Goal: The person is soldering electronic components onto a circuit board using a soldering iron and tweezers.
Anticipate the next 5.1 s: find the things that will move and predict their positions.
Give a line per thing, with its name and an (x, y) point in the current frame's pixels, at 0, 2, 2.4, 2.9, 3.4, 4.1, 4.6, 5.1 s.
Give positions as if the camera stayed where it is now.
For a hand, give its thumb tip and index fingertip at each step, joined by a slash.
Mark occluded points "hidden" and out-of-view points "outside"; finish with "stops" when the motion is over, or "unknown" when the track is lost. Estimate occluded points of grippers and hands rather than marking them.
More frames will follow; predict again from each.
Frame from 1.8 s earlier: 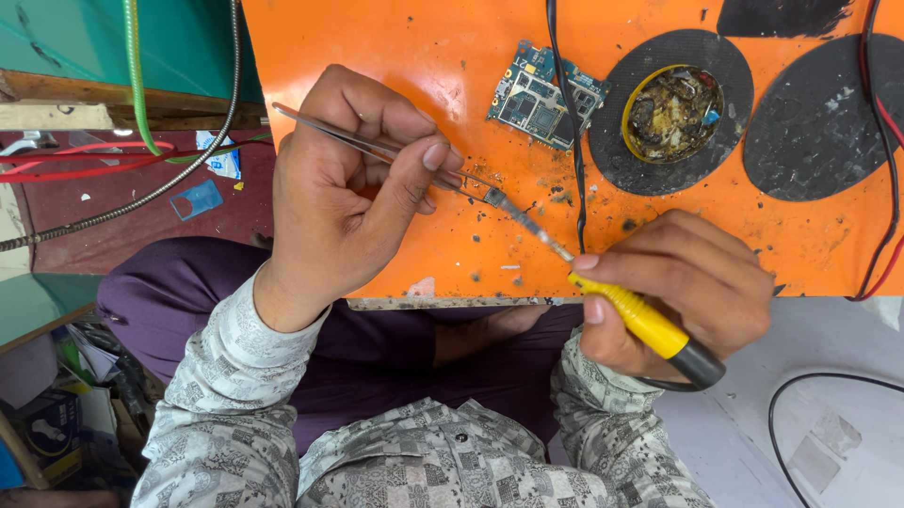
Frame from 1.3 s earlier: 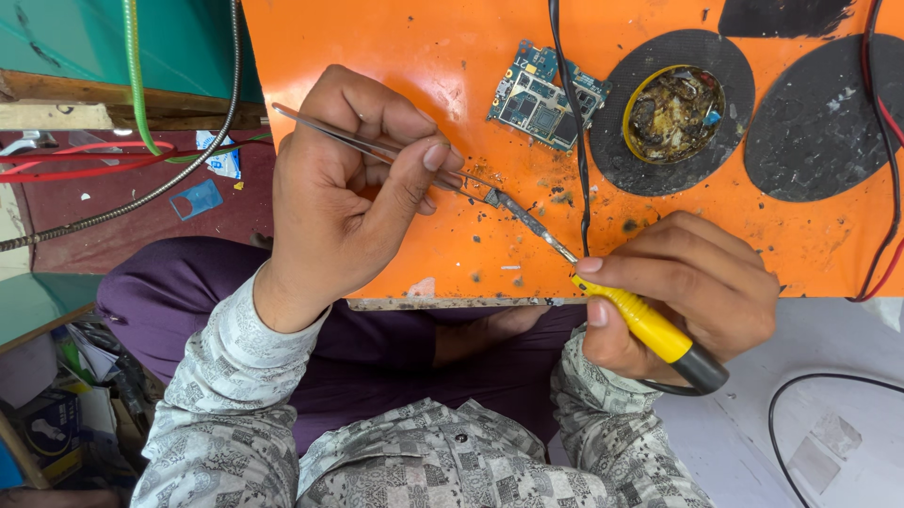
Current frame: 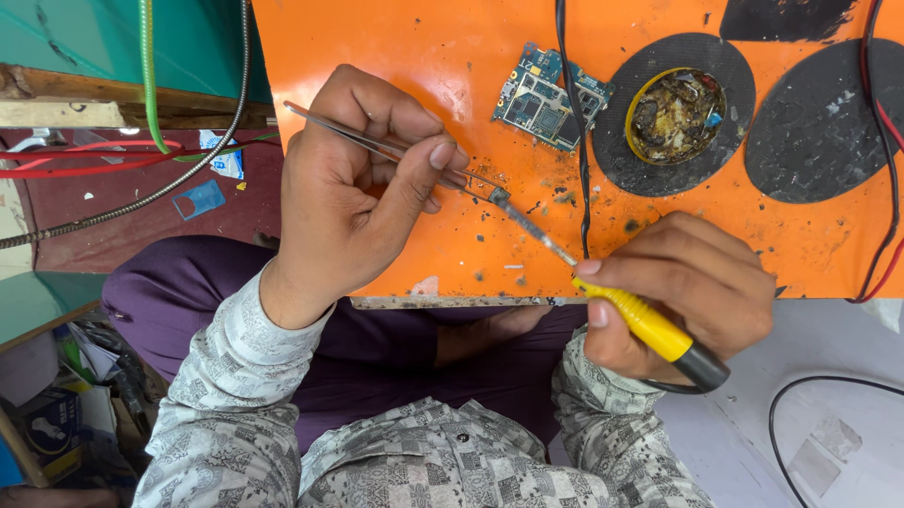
yellow-handled soldering iron: (616, 295) (624, 301) (624, 296) (623, 296) (619, 300) (623, 304) (634, 299) (626, 296)

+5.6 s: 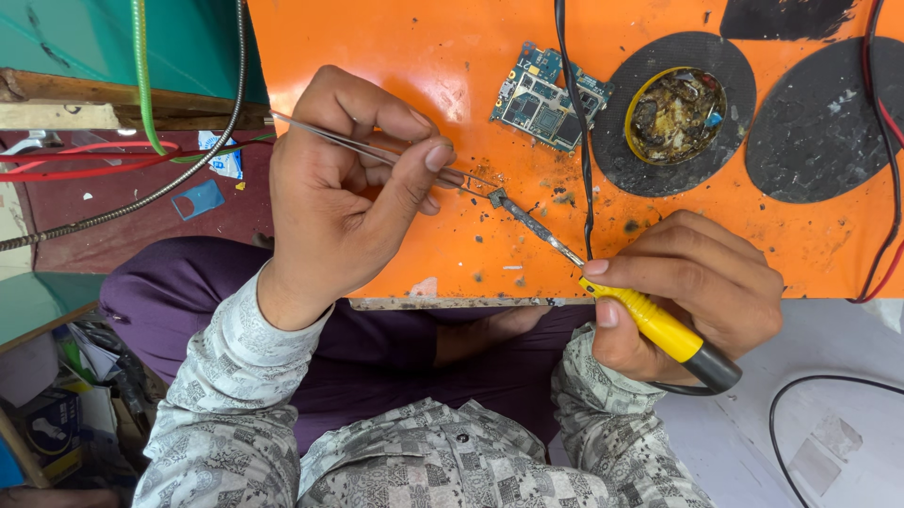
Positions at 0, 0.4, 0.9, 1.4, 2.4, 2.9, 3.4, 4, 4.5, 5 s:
metal tweezers: (384, 152) (383, 153) (377, 154) (388, 149) (390, 144) (389, 139) stops
yellow-handled soldering iron: (624, 296) (625, 295) (626, 295) (624, 293) (626, 292) (626, 294) (624, 292) (615, 293) (603, 295) (605, 300)
left hand: (436, 147)/(404, 135) (431, 148)/(403, 136) (427, 146)/(397, 137) (437, 147)/(409, 115) (440, 141)/(405, 107) (432, 143)/(398, 99) (435, 135)/(400, 110) (436, 134)/(395, 135) stops
right hand: (595, 299)/(608, 257) (597, 295)/(611, 253) (594, 296)/(610, 254) (595, 299)/(609, 254) (598, 293)/(612, 249) (595, 295)/(611, 252) (596, 297)/(611, 253) (583, 299)/(599, 254) (580, 297)/(594, 256) (575, 307)/(591, 263)

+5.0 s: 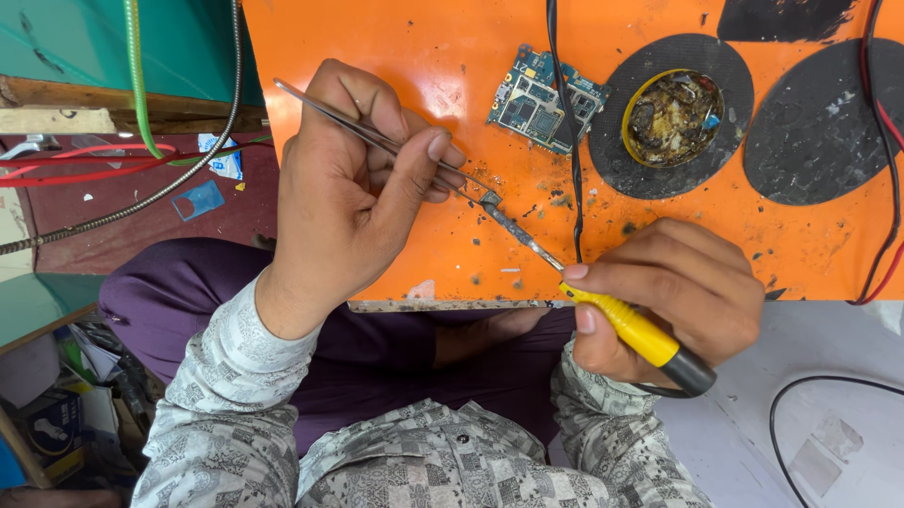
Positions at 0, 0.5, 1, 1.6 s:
metal tweezers: (383, 141) (382, 141) (382, 141) (399, 119)
yellow-handled soldering iron: (603, 302) (618, 299) (614, 307) (755, 238)
small square chip: (490, 200) (490, 200) (490, 200) (495, 181)
right hand: (573, 309)/(589, 265) (584, 304)/(599, 262) (586, 306)/(601, 267) (755, 305)/(815, 271)

